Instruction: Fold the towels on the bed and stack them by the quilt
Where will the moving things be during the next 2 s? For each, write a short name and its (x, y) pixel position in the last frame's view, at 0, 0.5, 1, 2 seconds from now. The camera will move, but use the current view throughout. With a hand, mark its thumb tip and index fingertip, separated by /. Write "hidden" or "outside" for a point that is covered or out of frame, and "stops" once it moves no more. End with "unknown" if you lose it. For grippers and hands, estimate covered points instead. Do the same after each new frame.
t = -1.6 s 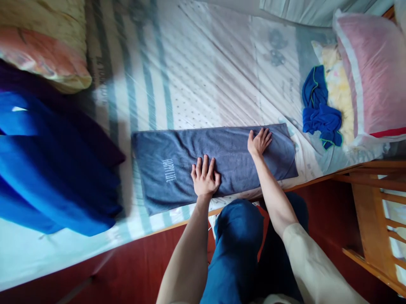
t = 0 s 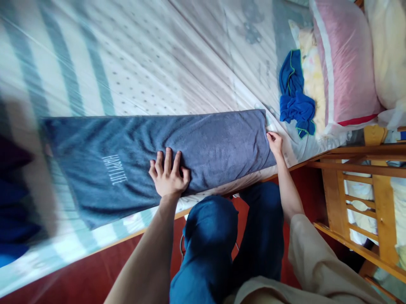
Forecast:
right hand: (268, 131)/(266, 133) (268, 125)/(268, 128) (265, 115)/(263, 113) (262, 149)/(262, 137)

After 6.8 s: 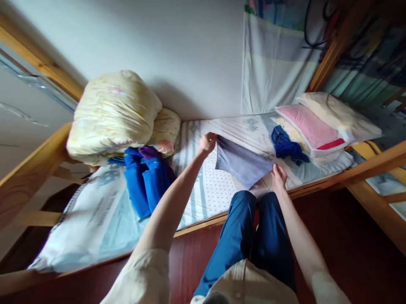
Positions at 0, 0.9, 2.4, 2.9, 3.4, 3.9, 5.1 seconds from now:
gray-blue towel: (243, 163) (245, 160) (224, 146) (230, 176) (231, 177) (230, 182) (230, 183)
left hand: (217, 134)/(217, 136) (201, 129)/(199, 123) (192, 148)/(192, 147) (212, 196)/(210, 195) (209, 197)/(207, 198) (211, 209)/(207, 208) (209, 168)/(207, 164)
right hand: (274, 163)/(273, 167) (294, 132)/(294, 129) (250, 147)/(255, 148) (250, 190)/(254, 188) (253, 194)/(256, 193) (253, 198)/(256, 195) (243, 164)/(242, 160)

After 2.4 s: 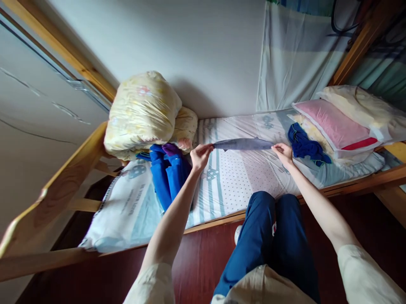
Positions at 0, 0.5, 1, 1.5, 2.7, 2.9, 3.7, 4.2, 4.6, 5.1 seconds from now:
gray-blue towel: (243, 144) (245, 175) (246, 176) (246, 181) (245, 182) (245, 182) (245, 183) (242, 181) (243, 182) (242, 178)
left hand: (212, 146)/(212, 145) (229, 194)/(226, 193) (226, 196)/(223, 196) (227, 207)/(224, 205) (225, 166)/(223, 162) (226, 164)/(223, 161) (231, 168)/(227, 161) (239, 172)/(235, 164) (238, 169)/(234, 162) (237, 186)/(235, 177)
right hand: (270, 146)/(274, 147) (266, 190)/(270, 189) (269, 194)/(272, 193) (270, 199)/(272, 195) (259, 163)/(257, 159) (259, 162)/(258, 158) (252, 165)/(255, 156) (247, 173)/(249, 164) (250, 164)/(252, 156) (252, 180)/(253, 171)

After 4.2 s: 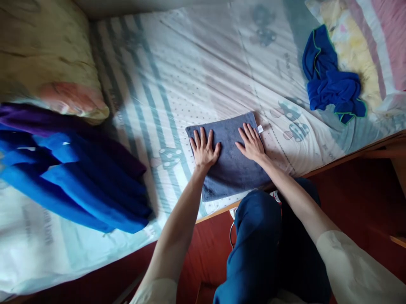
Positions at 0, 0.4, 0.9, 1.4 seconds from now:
left hand: (222, 144)/(212, 130) (219, 138)/(210, 125) (221, 167)/(216, 153) (225, 189)/(219, 176)
right hand: (236, 145)/(237, 128) (238, 128)/(241, 112) (245, 156)/(244, 141) (258, 170)/(259, 157)

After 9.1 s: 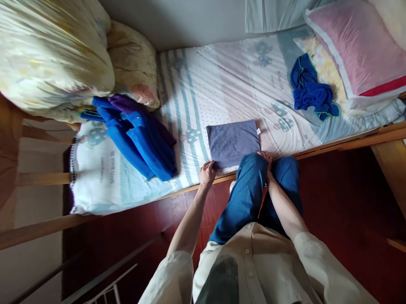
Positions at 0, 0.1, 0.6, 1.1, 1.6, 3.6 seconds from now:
left hand: (213, 170)/(215, 161) (212, 170)/(215, 161) (211, 165)/(214, 158) (211, 156)/(210, 156) (209, 161)/(208, 165) (210, 163)/(210, 166)

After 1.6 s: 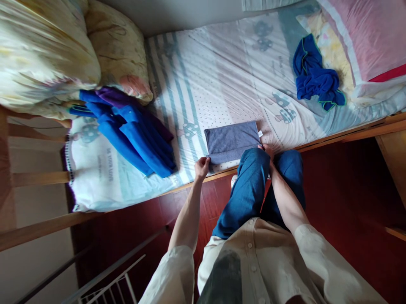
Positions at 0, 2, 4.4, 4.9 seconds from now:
left hand: (208, 156)/(208, 160) (210, 158)/(210, 161) (212, 164)/(218, 156) (213, 156)/(211, 154)

